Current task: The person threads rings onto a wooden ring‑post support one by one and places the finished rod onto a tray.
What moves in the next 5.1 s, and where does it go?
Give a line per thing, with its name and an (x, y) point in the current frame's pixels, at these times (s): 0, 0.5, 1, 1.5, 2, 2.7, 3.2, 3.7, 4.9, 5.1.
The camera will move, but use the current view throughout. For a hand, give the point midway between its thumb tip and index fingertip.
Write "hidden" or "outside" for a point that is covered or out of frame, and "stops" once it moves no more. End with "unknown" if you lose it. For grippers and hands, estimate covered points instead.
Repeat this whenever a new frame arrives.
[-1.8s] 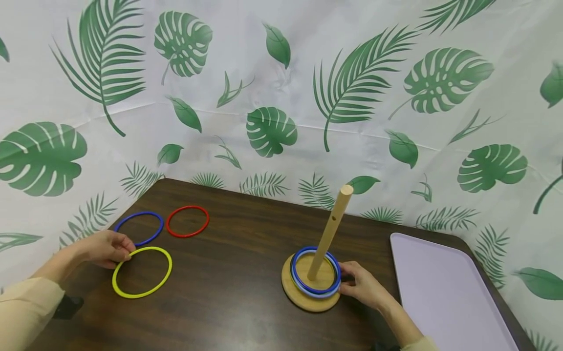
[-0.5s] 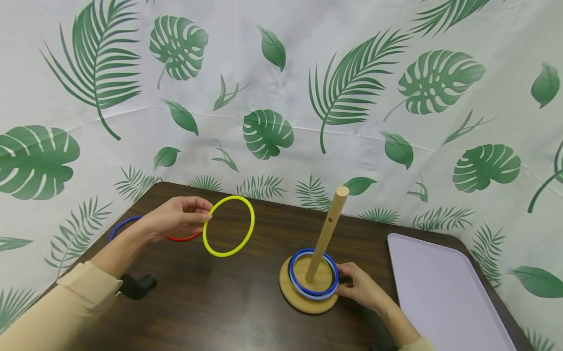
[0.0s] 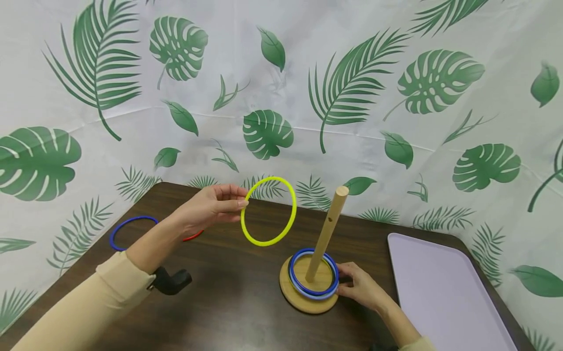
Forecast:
yellow ring: (268, 211) (316, 211) (335, 214) (320, 238) (316, 263) (316, 271) stops
left hand: (250, 202) (290, 197) (309, 201) (301, 227) (301, 249) (302, 254) (301, 254) (298, 252) (186, 216) (172, 215)

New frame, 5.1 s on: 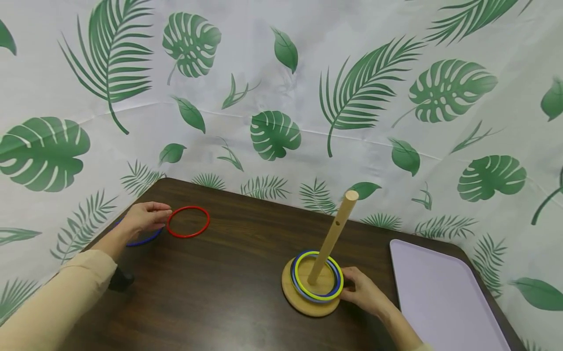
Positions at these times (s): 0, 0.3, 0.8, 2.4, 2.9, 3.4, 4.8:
blue ring: (139, 228) (139, 228) (139, 228) (139, 229) (145, 222) (151, 213) (291, 193)
left hand: (176, 212) (157, 210) (136, 214) (121, 229) unknown

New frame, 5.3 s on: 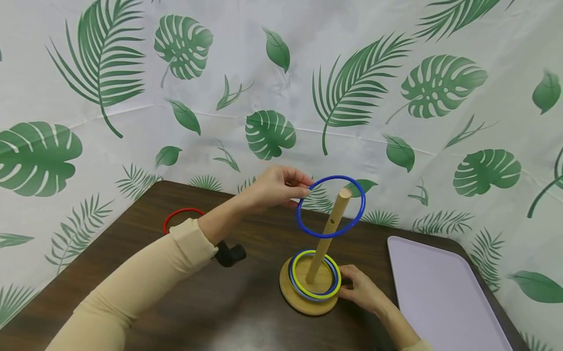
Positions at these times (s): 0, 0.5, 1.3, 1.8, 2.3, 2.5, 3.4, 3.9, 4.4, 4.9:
blue ring: (331, 207) (336, 226) (318, 270) stops
left hand: (313, 190) (319, 213) (306, 251) (306, 252) (308, 253) (308, 253) (280, 234) (222, 215) (185, 214) (174, 214)

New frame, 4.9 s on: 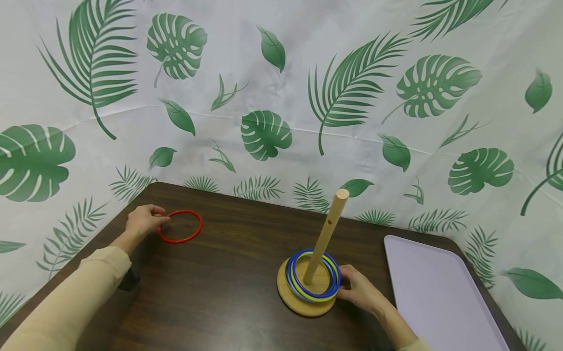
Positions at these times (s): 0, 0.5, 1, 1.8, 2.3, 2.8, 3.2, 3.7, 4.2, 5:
red ring: (180, 226) (180, 226) (182, 225) (180, 230) (187, 226) (216, 208) (258, 196) (307, 199) (336, 214) (316, 259)
left hand: (169, 216) (167, 221) (165, 226) (164, 228) (171, 225) (203, 206) (242, 193) (288, 188) (314, 201) (301, 245)

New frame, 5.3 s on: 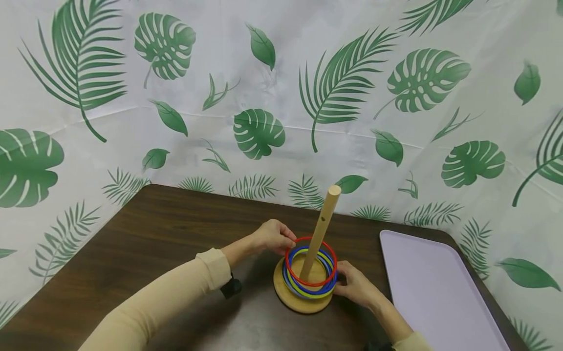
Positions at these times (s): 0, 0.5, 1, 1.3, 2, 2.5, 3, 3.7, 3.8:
left hand: (297, 245) (300, 248) (298, 250) (298, 250) (296, 247) (294, 244) (301, 244) (315, 252) (317, 253)

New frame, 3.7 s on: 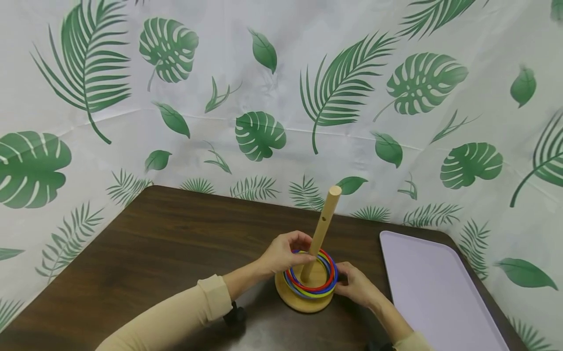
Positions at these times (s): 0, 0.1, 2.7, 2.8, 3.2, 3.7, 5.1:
yellow ring: (311, 274) (311, 274) (304, 269) (304, 269) (303, 268) (303, 267) (303, 254)
blue ring: (312, 271) (312, 271) (305, 267) (305, 267) (305, 266) (305, 265) (305, 252)
red ring: (310, 268) (310, 268) (303, 264) (303, 264) (302, 263) (302, 263) (302, 249)
wooden ring post with round base: (314, 251) (314, 250) (305, 243) (305, 242) (304, 242) (305, 241) (305, 228)
lavender tray: (437, 293) (437, 293) hidden hidden hidden (409, 286) (314, 265)
left hand: (316, 252) (317, 253) (309, 245) (309, 245) (309, 244) (309, 244) (310, 231)

